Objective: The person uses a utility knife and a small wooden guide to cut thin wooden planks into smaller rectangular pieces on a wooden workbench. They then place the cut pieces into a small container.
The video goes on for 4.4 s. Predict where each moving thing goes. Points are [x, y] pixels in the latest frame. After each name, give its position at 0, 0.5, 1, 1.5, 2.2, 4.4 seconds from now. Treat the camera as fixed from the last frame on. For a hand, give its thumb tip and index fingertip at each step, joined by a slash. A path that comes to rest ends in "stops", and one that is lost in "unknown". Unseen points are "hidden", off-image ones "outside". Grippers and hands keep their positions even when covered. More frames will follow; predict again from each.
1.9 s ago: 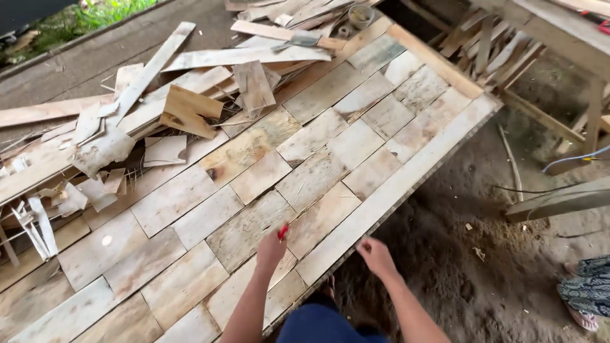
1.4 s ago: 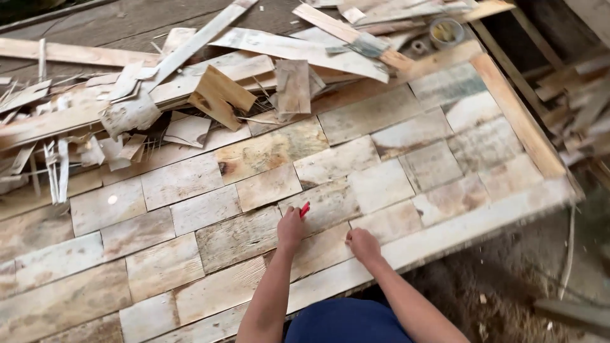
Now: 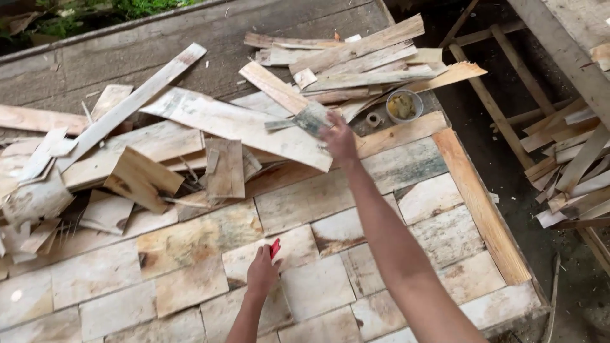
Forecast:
red utility knife: [274, 249] [276, 254] [275, 253] [277, 252] outside outside
clear plastic cup with brown sponge: [404, 106] [404, 106] [404, 108] [410, 128] [294, 286] outside
small roll of brown paper tape: [374, 120] [371, 121] hidden hidden [322, 282] hidden
left hand: [281, 259]/[272, 251] [276, 266]/[272, 260] [276, 265]/[272, 258] [281, 262]/[274, 255] outside outside
right hand: [319, 128]/[327, 112] [369, 129]/[370, 123] [415, 108]/[427, 108] [415, 143]/[429, 136] [308, 298]/[314, 280] outside

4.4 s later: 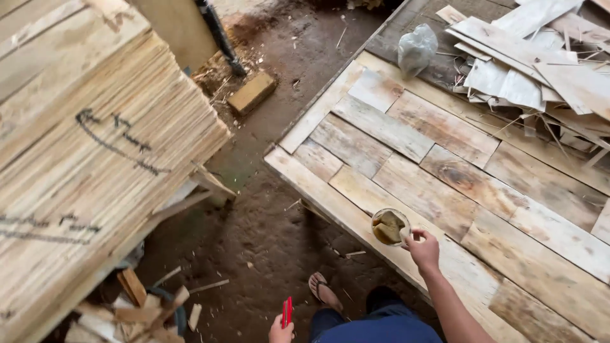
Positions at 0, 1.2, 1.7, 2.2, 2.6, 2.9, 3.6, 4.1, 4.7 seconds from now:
red utility knife: [287, 312] [369, 159] [359, 155] [359, 155] [359, 155] [359, 155] [359, 155] [359, 155] [376, 159]
clear plastic cup with brown sponge: [390, 227] [370, 173] stops
small roll of brown paper tape: hidden [420, 210] [402, 194] [426, 161] [420, 138] [422, 140] [424, 142] [417, 156] [400, 178]
left hand: [291, 324]/[289, 315] [363, 163]/[369, 155] [349, 149]/[355, 143] [336, 117]/[340, 106] [336, 118]/[343, 106] [337, 118]/[343, 106] [337, 117]/[344, 104] [347, 131]/[349, 126] [360, 163]/[367, 157]
right hand: [403, 236]/[407, 235] [416, 203]/[417, 202] [393, 191]/[397, 194] [407, 163]/[417, 161] [403, 146]/[410, 140] [402, 148]/[411, 141] [402, 150]/[411, 143] [404, 159]/[408, 157] [387, 178]/[391, 179]

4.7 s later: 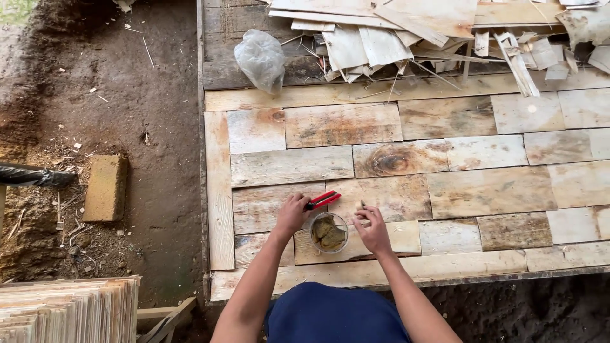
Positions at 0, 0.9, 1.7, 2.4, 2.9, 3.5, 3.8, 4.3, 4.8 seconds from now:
red utility knife: [321, 200] [364, 193] stops
clear plastic cup with brown sponge: [329, 232] [329, 232] [326, 233] [254, 251] stops
small roll of brown paper tape: [361, 209] [381, 180] [293, 225] [235, 241] [212, 240] [211, 241] [212, 237] [214, 236] [209, 239]
left hand: [311, 213]/[310, 202] [356, 188]/[357, 182] [301, 223]/[295, 208] [238, 255]/[233, 226] [218, 255]/[210, 227] [217, 264]/[218, 226] [217, 241]/[222, 232] [218, 237]/[218, 248] [215, 235]/[215, 249]
right hand: [351, 219]/[354, 214] [382, 185]/[389, 183] [338, 227]/[339, 217] [290, 233]/[291, 232] [238, 229]/[235, 230] [214, 228]/[220, 229] [227, 221]/[231, 223] [233, 218]/[237, 221] [267, 203]/[269, 204]

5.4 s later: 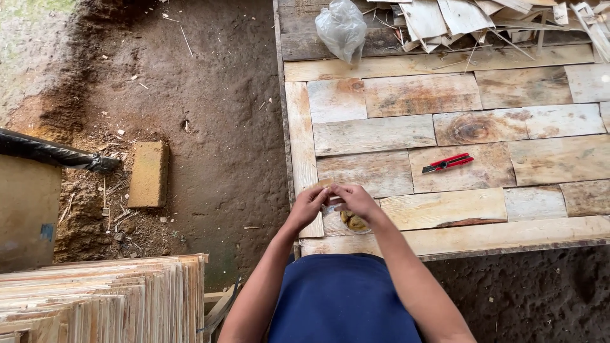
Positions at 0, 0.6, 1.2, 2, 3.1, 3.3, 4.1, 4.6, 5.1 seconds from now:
right hand: [328, 183]/[326, 191] [373, 154]/[376, 156] [323, 189]/[323, 191] [366, 160]/[361, 168] [380, 147]/[381, 150] [344, 170]/[343, 177] [327, 173]/[329, 185] [323, 184]/[328, 187] [321, 191]/[325, 191]

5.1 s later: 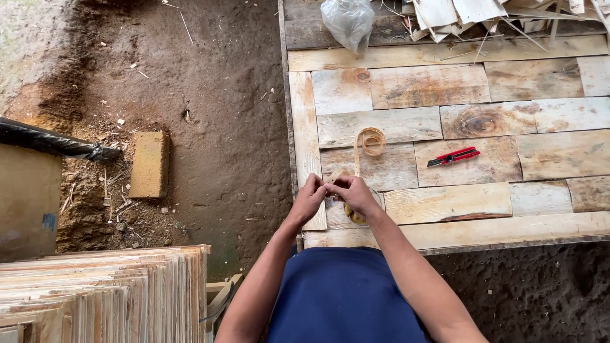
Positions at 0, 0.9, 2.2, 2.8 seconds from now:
left hand: [326, 187]/[324, 190] [324, 187]/[327, 185] [402, 183]/[399, 179] [401, 179]/[399, 170]
right hand: [323, 186]/[327, 186] [326, 182]/[326, 179] outside [529, 174]/[540, 178]

